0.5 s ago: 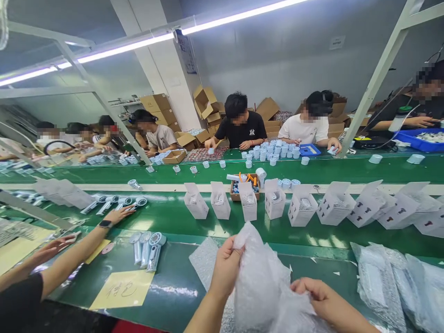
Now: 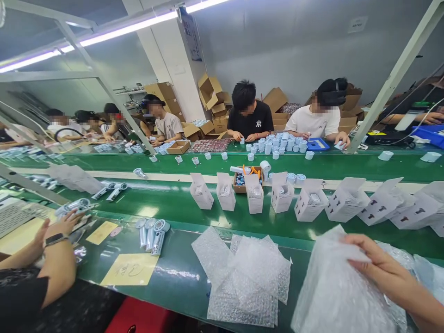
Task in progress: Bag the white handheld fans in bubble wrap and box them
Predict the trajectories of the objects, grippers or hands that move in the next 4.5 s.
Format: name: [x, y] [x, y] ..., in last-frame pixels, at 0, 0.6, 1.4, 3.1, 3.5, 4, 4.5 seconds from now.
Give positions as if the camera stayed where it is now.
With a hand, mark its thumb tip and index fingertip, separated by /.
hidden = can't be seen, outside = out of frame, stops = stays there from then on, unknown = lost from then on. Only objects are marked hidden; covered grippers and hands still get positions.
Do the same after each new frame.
stack of bubble wrap bags: [336, 291] [278, 278] [287, 272] hidden [239, 255] stops
white handheld fan: [159, 236] [159, 236] [159, 236] [153, 234] [243, 258] [283, 321] [274, 323]
left hand: [283, 290]/[285, 283] [233, 283]/[242, 278] [259, 274]/[261, 267] [164, 247]/[162, 253] [243, 304]/[243, 287] [251, 288]/[251, 302] [251, 282]/[255, 290]
right hand: [350, 267]/[336, 246] [288, 263]/[281, 260] [306, 263]/[299, 272] unknown

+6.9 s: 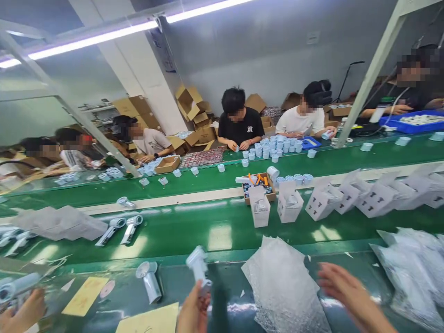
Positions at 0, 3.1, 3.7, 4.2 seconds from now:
white handheld fan: [150, 281] [186, 268] [392, 310] outside

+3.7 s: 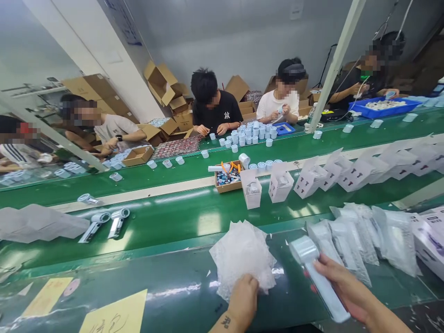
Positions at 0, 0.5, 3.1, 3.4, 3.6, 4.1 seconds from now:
white handheld fan: [318, 276] [328, 314] hidden hidden hidden hidden
white handheld fan: hidden hidden [155, 273] [168, 272] [234, 270] [286, 286]
left hand: [255, 288]/[260, 292] [272, 272]/[273, 280] [175, 273]/[166, 280] [180, 270]/[183, 282] [227, 281]/[236, 284] [247, 268]/[251, 278]
right hand: [312, 263]/[309, 257] [303, 299]/[293, 292] unknown

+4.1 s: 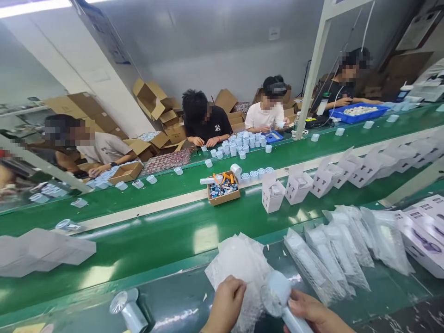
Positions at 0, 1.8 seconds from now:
white handheld fan: [284, 303] [325, 299]
left hand: [244, 287]/[249, 298] outside
right hand: [284, 295]/[275, 291] [350, 321]/[314, 284]

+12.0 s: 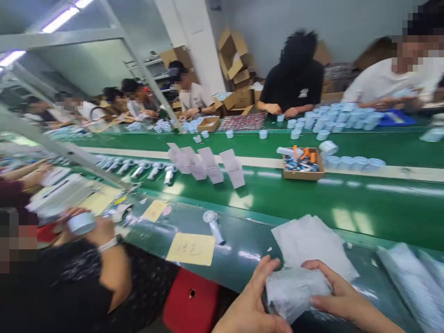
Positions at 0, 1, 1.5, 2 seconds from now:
white handheld fan in bubble wrap: [295, 290] [381, 274] [228, 202] [242, 179]
right hand: [316, 298]/[306, 271] [373, 273]/[360, 262] [258, 184]/[254, 165] unknown

